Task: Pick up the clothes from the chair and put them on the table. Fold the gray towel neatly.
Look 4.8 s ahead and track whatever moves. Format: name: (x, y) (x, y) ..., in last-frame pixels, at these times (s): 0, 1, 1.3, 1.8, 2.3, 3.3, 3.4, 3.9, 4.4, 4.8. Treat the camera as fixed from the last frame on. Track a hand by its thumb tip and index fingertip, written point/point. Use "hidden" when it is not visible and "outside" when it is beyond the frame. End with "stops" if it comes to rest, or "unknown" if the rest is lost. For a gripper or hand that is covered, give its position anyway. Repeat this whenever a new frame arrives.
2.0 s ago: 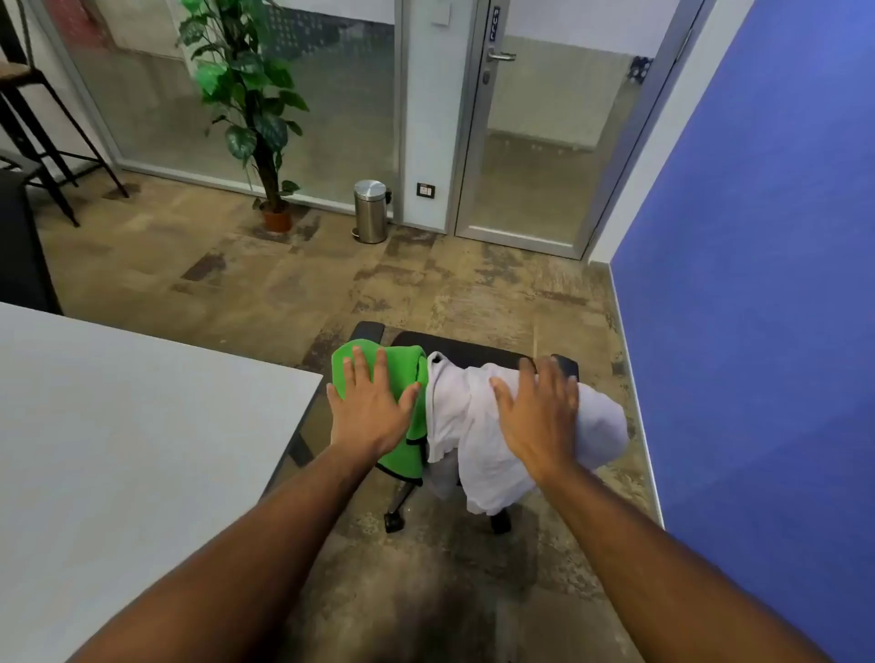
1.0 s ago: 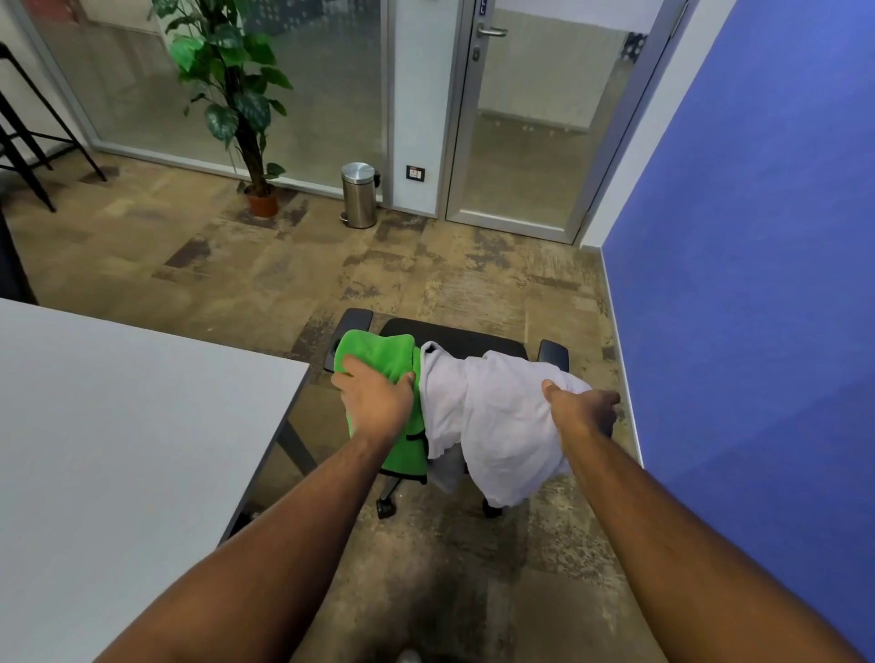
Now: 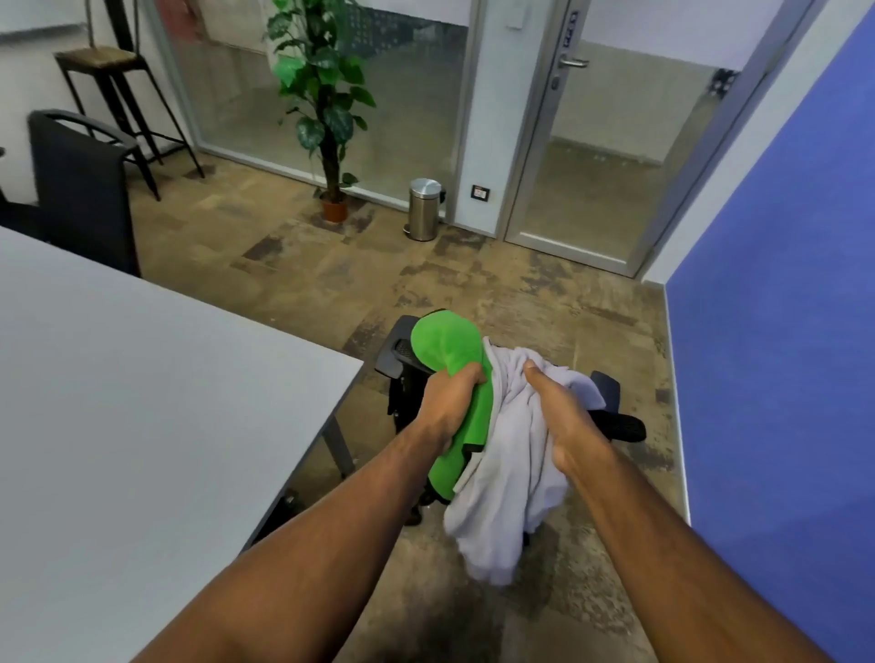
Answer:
green cloth with black trim: (461, 390) outside outside outside outside (2, 585) (11, 572) outside outside outside
light lavender sweatshirt: (517, 444) (65, 357) outside (43, 467) (95, 480) (77, 477) (81, 473) (98, 481) (87, 485) (87, 485)
left hand: (481, 377)/(482, 387) outside outside outside (8, 573)/outside outside outside outside outside outside
right hand: (522, 363)/(511, 381) (26, 316)/(41, 314) outside (19, 462)/(32, 437) (117, 455)/(126, 445) (28, 540)/(77, 463) (35, 561)/(69, 470) (95, 506)/(89, 459) (68, 508)/(88, 442) (65, 543)/(64, 469)

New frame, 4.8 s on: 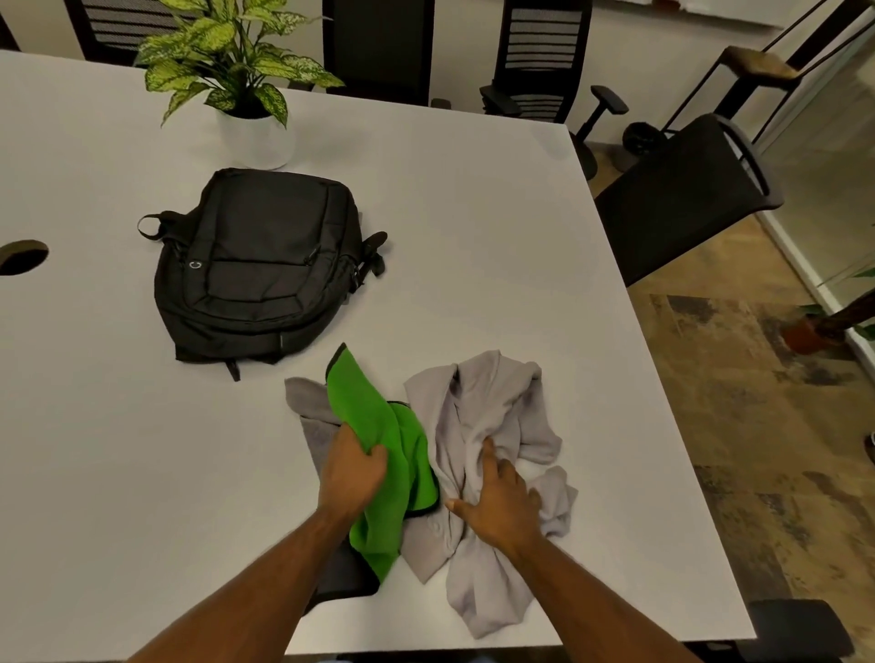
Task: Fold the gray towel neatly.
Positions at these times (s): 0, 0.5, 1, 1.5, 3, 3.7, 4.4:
green cloth with black trim: (383, 465) (334, 380) (353, 372) (476, 387) (388, 481) (460, 451) (493, 400)
light lavender sweatshirt: (489, 472) (458, 456) (343, 523) (337, 452) (193, 472) (144, 482) (144, 482)
gray towel: (314, 417) (248, 334) (284, 320) (401, 356) (348, 460) (400, 436) (413, 431)
left hand: (377, 447)/(375, 431) (331, 390)/(318, 357) (352, 365)/(345, 349) (482, 385)/(475, 356) (265, 503)/(270, 455) (414, 497)/(432, 449) (375, 471)/(369, 464)
right hand: (446, 497)/(489, 437) (400, 509)/(396, 455) (303, 503)/(316, 500) (458, 413)/(494, 373) (389, 465)/(407, 446) (466, 425)/(480, 440) (533, 373)/(534, 364)

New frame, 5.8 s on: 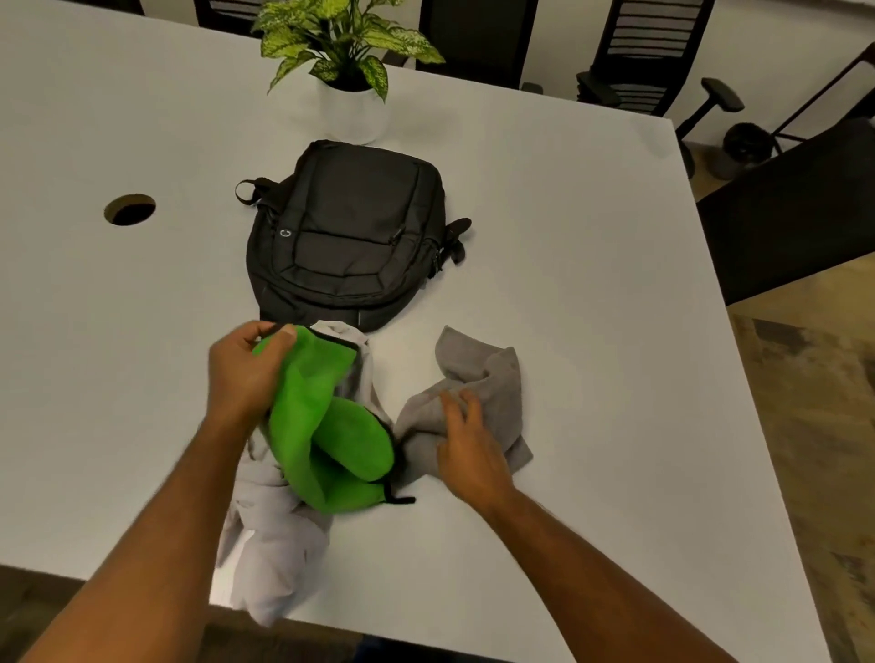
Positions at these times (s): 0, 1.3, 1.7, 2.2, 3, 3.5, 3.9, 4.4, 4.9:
green cloth with black trim: (325, 421) (294, 429) (339, 441) stops
gray towel: (468, 403) (539, 469) (548, 468) (557, 461) (560, 413) (556, 359) (526, 322) (531, 334) (613, 155)
left hand: (293, 328)/(293, 335) (332, 463)/(348, 427) (412, 467)/(425, 439) (515, 502)/(525, 451) (540, 339)/(532, 339) (472, 268)/(489, 270) (486, 149)/(474, 152) (479, 211)/(487, 219) outside
right hand: (443, 440)/(442, 395) (581, 518)/(570, 491) (483, 583)/(469, 552) (489, 579)/(495, 581) (668, 488)/(665, 465) (797, 392)/(759, 385) (786, 375)/(764, 387) (720, 324)/(716, 318) outside

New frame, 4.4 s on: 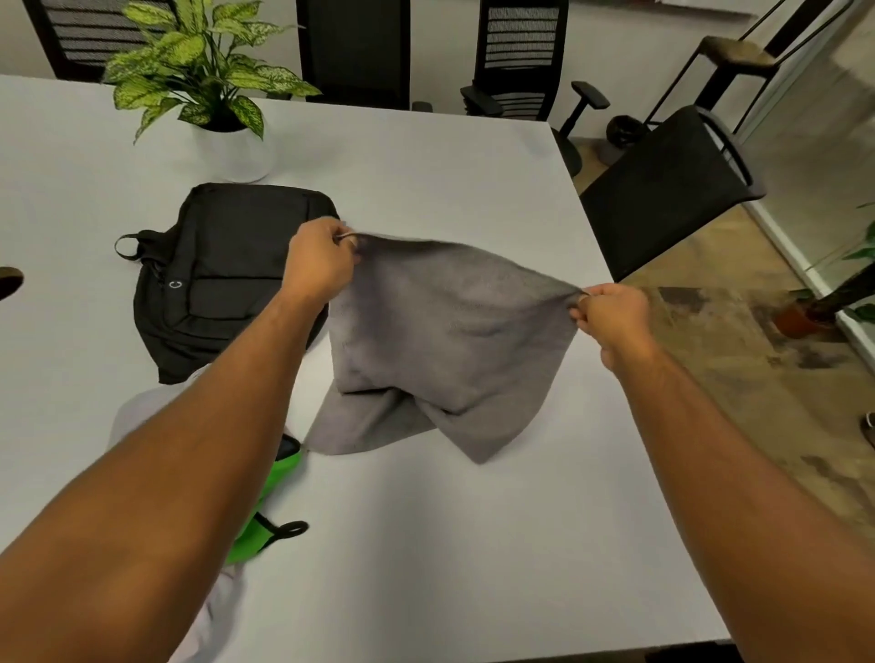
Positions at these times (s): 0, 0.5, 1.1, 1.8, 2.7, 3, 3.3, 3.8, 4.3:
gray towel: (437, 342) (461, 171) (447, 399) (447, 468) (446, 460) stops
left hand: (345, 239)/(356, 245) (329, 22)/(345, 18) (331, 497)/(338, 495) (328, 631)/(324, 617) (410, 550)/(408, 502) (411, 545)/(403, 497) (431, 464)/(425, 429) (432, 424)/(419, 390) (422, 390)/(412, 359)
right hand: (579, 307)/(572, 303) (694, 183)/(690, 172) (581, 487)/(568, 482) (582, 623)/(557, 612) (469, 565)/(481, 516) (522, 536)/(546, 497) (444, 474)/(451, 438) (503, 419)/(521, 392) (496, 355)/(504, 332)

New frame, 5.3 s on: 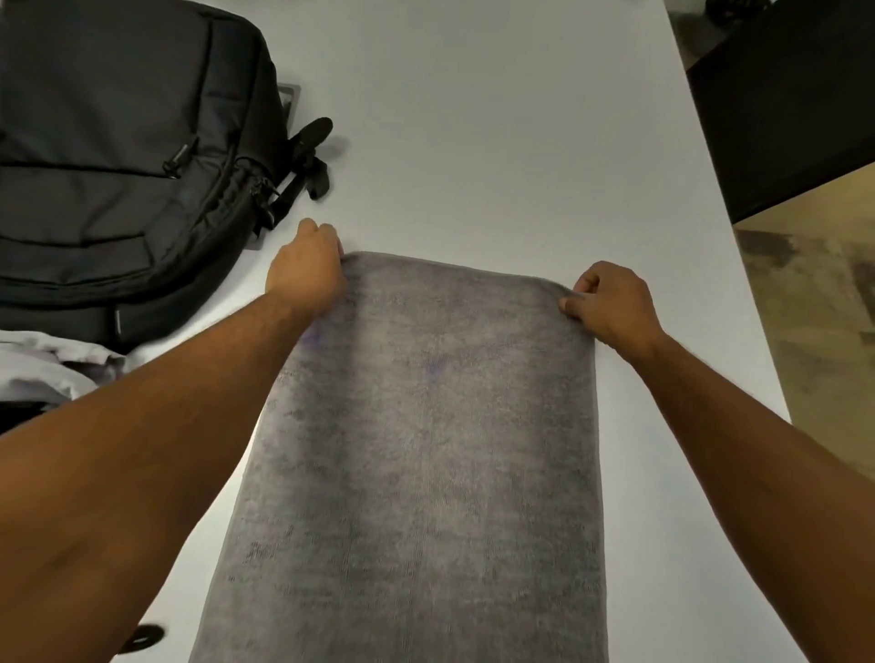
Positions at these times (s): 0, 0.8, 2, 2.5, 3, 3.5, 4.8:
gray towel: (431, 458) (419, 441) (402, 496) (392, 506) stops
left hand: (321, 262)/(331, 256) (270, 286)/(262, 273) (226, 536)/(228, 512) (353, 497)/(355, 460) (362, 502)/(344, 438) (436, 387)/(428, 336) (279, 333)/(275, 324)
right hand: (567, 301)/(577, 300) (617, 373)/(640, 375) (589, 627)/(584, 610) (484, 518)/(490, 486) (459, 524)/(500, 462) (426, 390)/(448, 337) outside/(170, 613)

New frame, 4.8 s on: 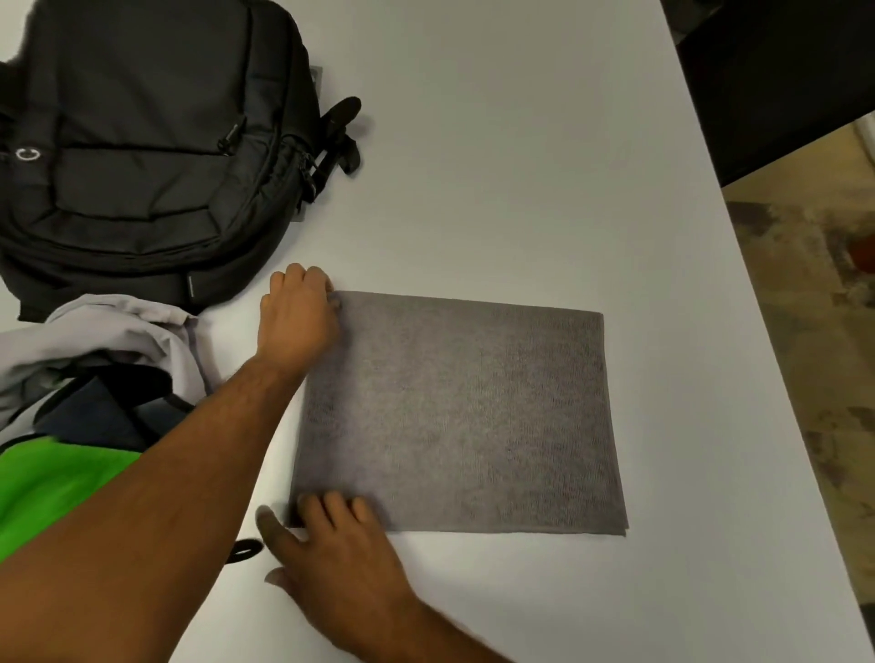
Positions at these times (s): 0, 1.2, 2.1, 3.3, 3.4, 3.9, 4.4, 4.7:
gray towel: (458, 414) (568, 428) (569, 427) (560, 415) stops
left hand: (331, 294)/(325, 287) (580, 287)/(582, 290) (602, 312)/(594, 311) (549, 364)/(536, 313) (544, 362)/(530, 312) (527, 417)/(512, 364) (524, 483)/(520, 436) (507, 535)/(500, 504)
right hand: (269, 600)/(268, 525) (621, 508)/(620, 497) (621, 522)/(630, 525) (563, 354)/(595, 313) (563, 353)/(598, 312) (558, 411)/(587, 369) (559, 469)/(571, 440) (543, 546)/(558, 492)

